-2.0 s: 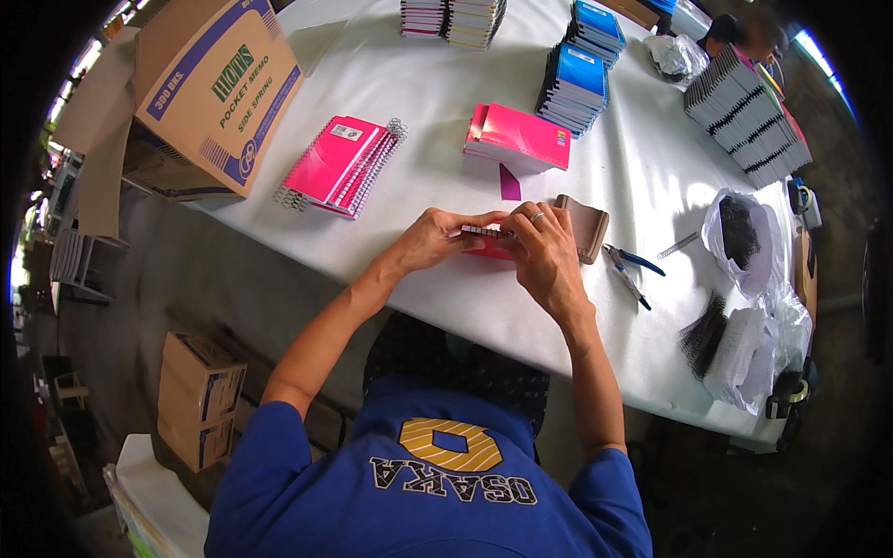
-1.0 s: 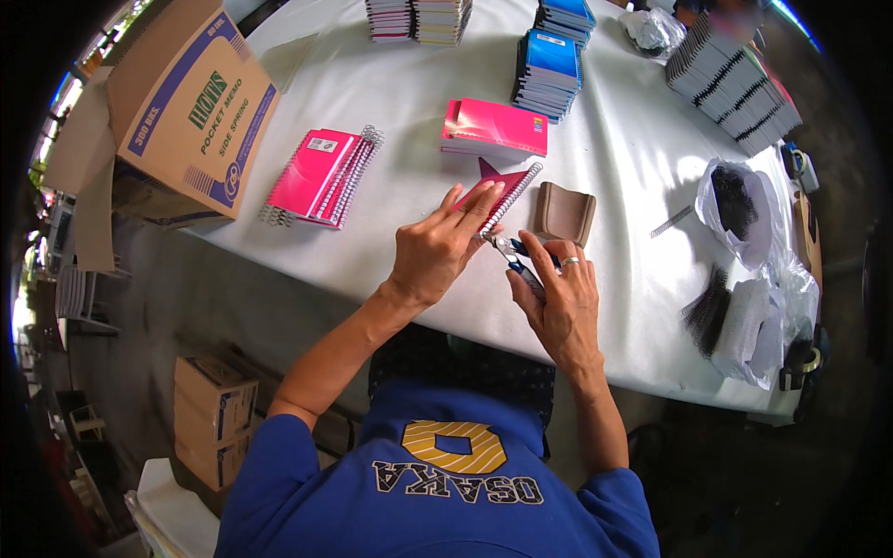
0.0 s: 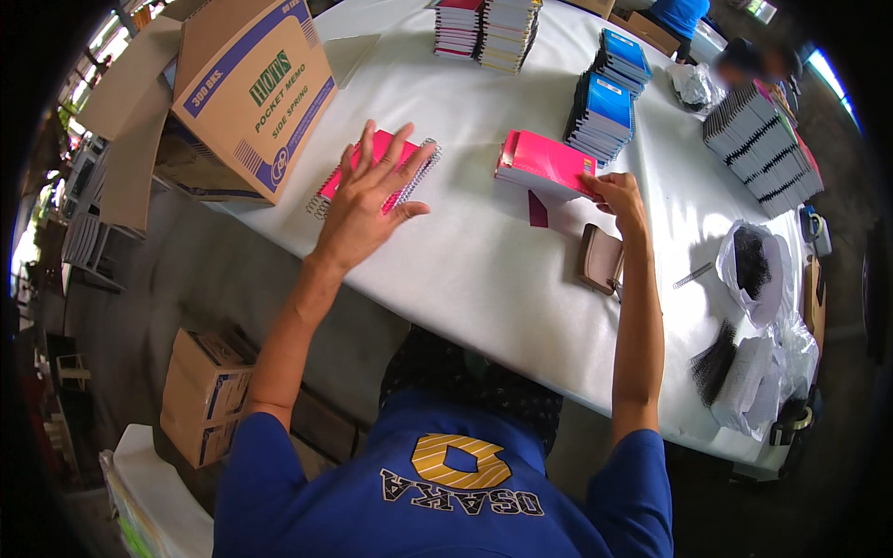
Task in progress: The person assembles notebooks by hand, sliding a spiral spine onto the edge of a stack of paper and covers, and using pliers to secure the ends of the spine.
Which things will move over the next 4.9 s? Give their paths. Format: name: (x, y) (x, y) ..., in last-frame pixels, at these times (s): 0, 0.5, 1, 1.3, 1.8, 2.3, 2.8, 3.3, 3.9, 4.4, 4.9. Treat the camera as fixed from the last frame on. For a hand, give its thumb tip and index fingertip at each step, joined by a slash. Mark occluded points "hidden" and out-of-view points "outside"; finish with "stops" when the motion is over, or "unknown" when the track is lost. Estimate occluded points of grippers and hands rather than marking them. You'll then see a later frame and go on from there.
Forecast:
blue-handled pliers: (615, 303) (660, 312) stops
brown curved rubber pad: (603, 258) (603, 258) (603, 258) (603, 258) (603, 258) (603, 258) (603, 258) (581, 282) (571, 276) (574, 269) (557, 271)
pink notebook: (553, 162) (562, 218) (547, 283) (538, 294) (541, 295) (541, 292) (528, 291) (532, 291) stops
black spiral coil: (695, 275) (695, 275) (712, 265) (643, 273) (621, 300) (607, 308) (597, 323) (605, 323) (586, 306) (575, 292) (560, 291)
left hand: (429, 210)/(428, 148) (543, 207)/(555, 201) (540, 281)/(567, 254) (542, 298)/(560, 264) (547, 298)/(561, 265) (548, 297)/(564, 257) (554, 312)/(574, 280) (531, 294)/(563, 240) (525, 285)/(559, 230) (525, 282)/(532, 199) unknown
right hand: (587, 172)/(600, 181) (543, 259)/(540, 265) (706, 273)/(708, 275) (640, 284)/(634, 263) (600, 305)/(607, 288) (591, 312)/(589, 297) (583, 305)/(586, 295) (593, 292)/(577, 276) (583, 287)/(566, 270) (601, 276)/(565, 260) (570, 269)/(548, 259)

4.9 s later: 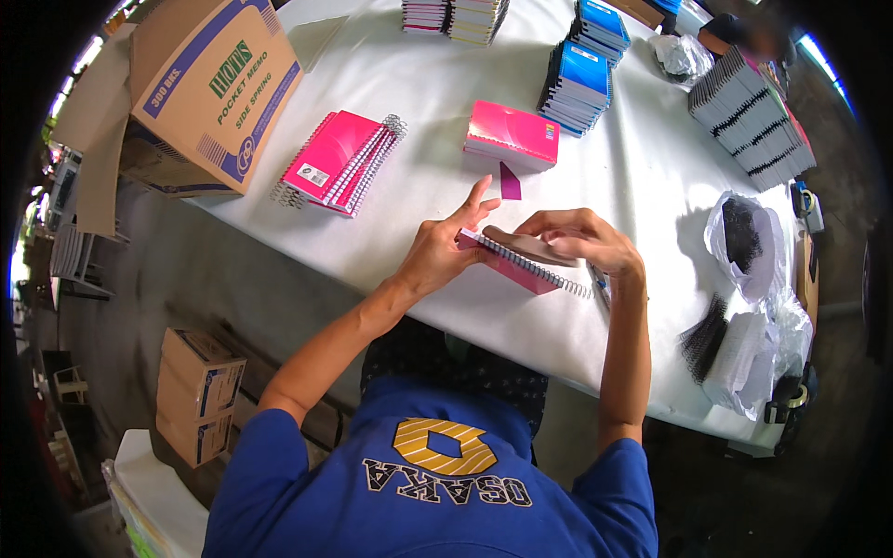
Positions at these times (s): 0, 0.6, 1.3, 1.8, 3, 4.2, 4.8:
blue-handled pliers: (601, 285) (601, 285) (548, 300) (534, 285) (638, 283) stops
brown curved rubber pad: (532, 246) (539, 218) (560, 210) stops
pink notebook: (507, 264) (510, 267) (519, 234) (491, 203) (335, 153) stops
pink notebook: (513, 133) (513, 133) (513, 133) (513, 133) (518, 134) (498, 256) (505, 260)
black spiral coil: (532, 266) (521, 266) (532, 233) (510, 212) hidden hidden hidden
black spiral coil: hidden hidden hidden hidden hidden (695, 319) (581, 268)
right hand: (544, 243)/(522, 234) (546, 230)/(543, 214) (535, 317)/(552, 282) (545, 290)/(534, 283) (548, 135)/(572, 149) (707, 288)/(716, 294) (568, 268)/(567, 254)

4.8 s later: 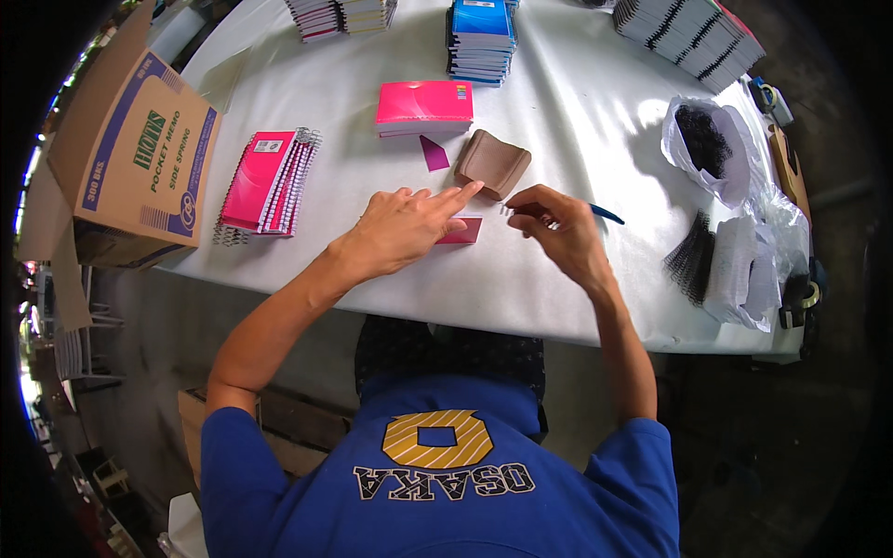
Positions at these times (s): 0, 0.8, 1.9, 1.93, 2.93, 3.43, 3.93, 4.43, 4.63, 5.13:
brown curved rubber pad: (494, 165) (494, 165) (494, 165) (494, 165) (486, 159) (482, 200) (484, 193) (484, 197) (493, 183) (455, 229)
black spiral coil: (530, 216) (517, 220) (508, 222) (515, 235) (523, 232) (518, 245) (508, 218) (506, 219) (493, 209) (478, 204)
left hand: (456, 228)/(476, 181) (464, 232)/(488, 183) (460, 226)/(488, 187) (463, 227)/(490, 187) (460, 241)/(479, 185) (434, 232)/(449, 175) (437, 226)/(439, 163) (433, 224)/(442, 161) (426, 221)/(439, 167) (429, 220)/(448, 196)
right hand: (515, 220)/(511, 206) (499, 218)/(491, 215) (501, 229)/(498, 207) (501, 229)/(498, 205) (495, 191)/(497, 165) (506, 207)/(474, 194) (502, 202)/(466, 185) (508, 193)/(480, 186) (522, 184)/(481, 179) (486, 246)/(450, 227)

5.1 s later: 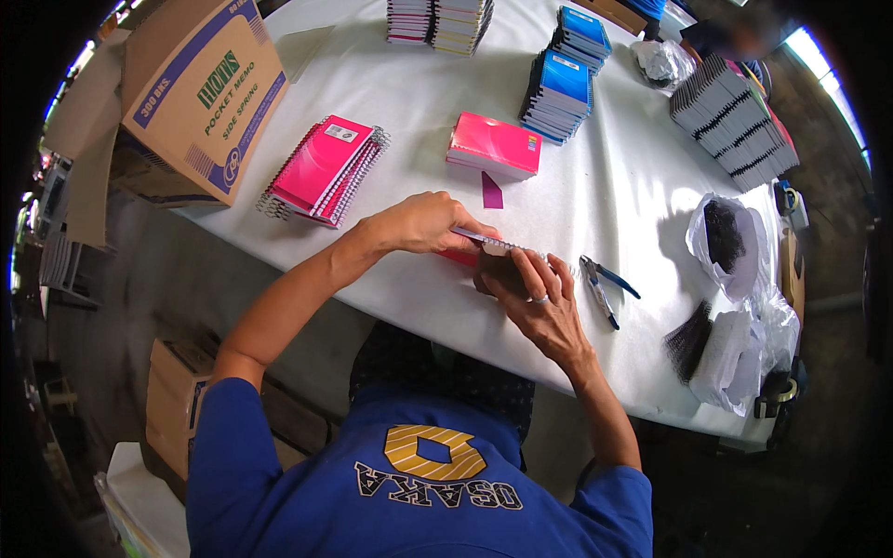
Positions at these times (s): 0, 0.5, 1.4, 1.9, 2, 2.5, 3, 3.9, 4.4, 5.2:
blue-handled pliers: (603, 285) (603, 285) (603, 285) (603, 285) (603, 285) (603, 285) (603, 285) (506, 287) (499, 279) (629, 286)
brown curved rubber pad: (498, 269) (511, 275) (540, 256) (520, 246) (522, 243) (507, 233) (543, 214) (544, 225) stops
pink notebook: (472, 251) (475, 252) (487, 263) (484, 257) (485, 258) (487, 259) (493, 258) (493, 228) (469, 196) (320, 158)
black spiral coil: (523, 252) (526, 249) (537, 291) (528, 272) (518, 271) (501, 258) (500, 252) (502, 224) (487, 207) hidden
left hand: (473, 254)/(495, 237) (475, 252)/(494, 231) (475, 265)/(489, 224) (476, 260)/(494, 182) (475, 260)/(484, 171) (473, 249)/(459, 163) (470, 251)/(484, 207) (471, 247)/(495, 196) (434, 217)/(478, 178) (416, 195)/(429, 140)
right hand: (518, 291)/(497, 267) (532, 295)/(511, 271) (553, 262)/(534, 255) (546, 252)/(521, 243) (545, 250)/(521, 244) (541, 225)/(507, 226) (546, 240)/(552, 215) (501, 305)/(521, 265) (528, 285)/(519, 283) (534, 154)/(542, 169)

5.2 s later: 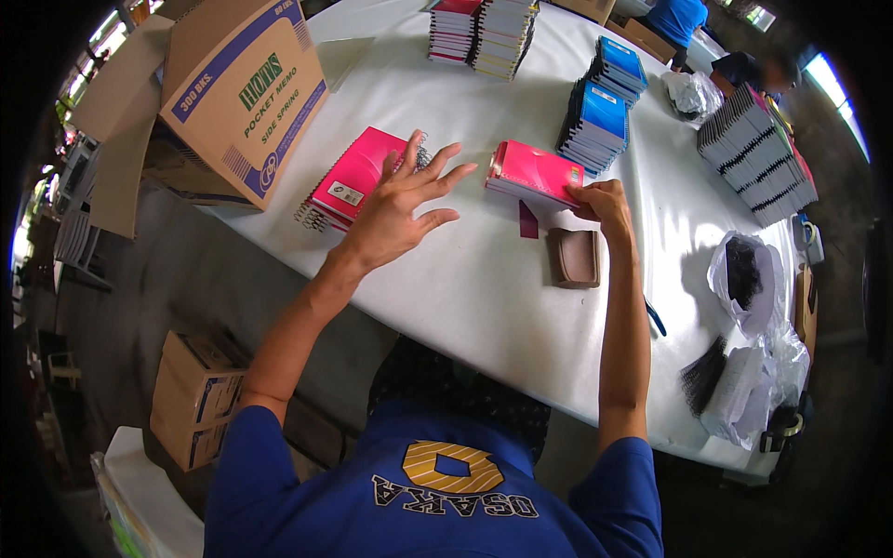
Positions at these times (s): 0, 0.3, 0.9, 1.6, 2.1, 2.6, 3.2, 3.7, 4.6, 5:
brown curved rubber pad: (573, 257) (573, 257) (573, 257) (573, 257) (573, 257) (573, 257) (573, 257) (564, 280) (548, 261) (536, 252)
pink notebook: (541, 172) (552, 171) (524, 286) (512, 286) (518, 283) (512, 281) (508, 281) (514, 288) (517, 282) (516, 275)
black spiral coil: hidden hidden hidden (706, 358) (579, 296) (573, 296) (563, 297) (573, 304) (559, 294) (545, 279)
left hand: (457, 219)/(473, 166) (541, 181)/(530, 116) (540, 304)/(556, 220) (538, 298)/(553, 263) (537, 294)/(554, 256) (533, 294)/(555, 256) (533, 299)/(559, 268) (511, 290)/(543, 233) (516, 286)/(534, 218) (510, 275)/(522, 191)
right hand: (568, 184)/(574, 199) (585, 173)/(585, 163) (528, 298)/(532, 286) (718, 337)/(721, 339) (576, 299)/(576, 286) (566, 292)/(562, 285) (561, 295)/(561, 286) (579, 284)/(560, 273) (572, 276)/(548, 257) (564, 258)/(537, 246)

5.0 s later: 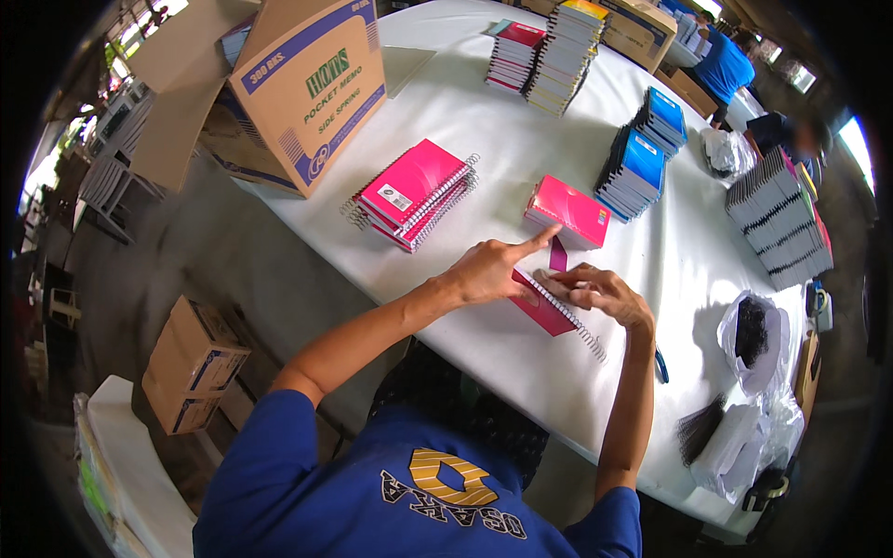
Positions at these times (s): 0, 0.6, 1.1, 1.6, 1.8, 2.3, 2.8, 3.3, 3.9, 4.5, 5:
blue-handled pliers: (660, 364) (660, 364) (660, 364) (583, 352) (576, 345) (565, 338) (631, 341) (639, 357) stops
brown curved rubber pad: (561, 286) (553, 282) (589, 281) stops
pink notebook: (540, 304) (541, 302) (541, 299) (574, 304) (570, 302) (566, 294) (513, 200) (398, 170) (402, 182) stops
pink notebook: (571, 209) (571, 209) (571, 209) (571, 209) (571, 209) (571, 209) (571, 209) (571, 209) (577, 214) (586, 245) (532, 316)
black spiral coil: (565, 312) (553, 301) (546, 288) (581, 302) (577, 304) (572, 296) (517, 184) hidden hidden hidden hidden
left hand: (532, 304)/(557, 227) (529, 300)/(533, 215) (524, 286)/(540, 264) (546, 311)/(583, 272) (536, 304)/(588, 277) (526, 300)/(575, 269) (478, 203)/(497, 155) (389, 143)/(396, 117) (475, 179)/(478, 120) (566, 226)/(578, 223) (533, 317)/(567, 297)
right hand: (586, 295)/(562, 281) (577, 289)/(552, 275) (596, 322)/(619, 282) (565, 361)/(591, 330) (551, 351)/(577, 328) (549, 346)/(562, 339) (616, 339)/(630, 328) (438, 200)/(412, 169) (602, 223)/(609, 239) (626, 314)/(628, 316) (718, 398)/(720, 396)

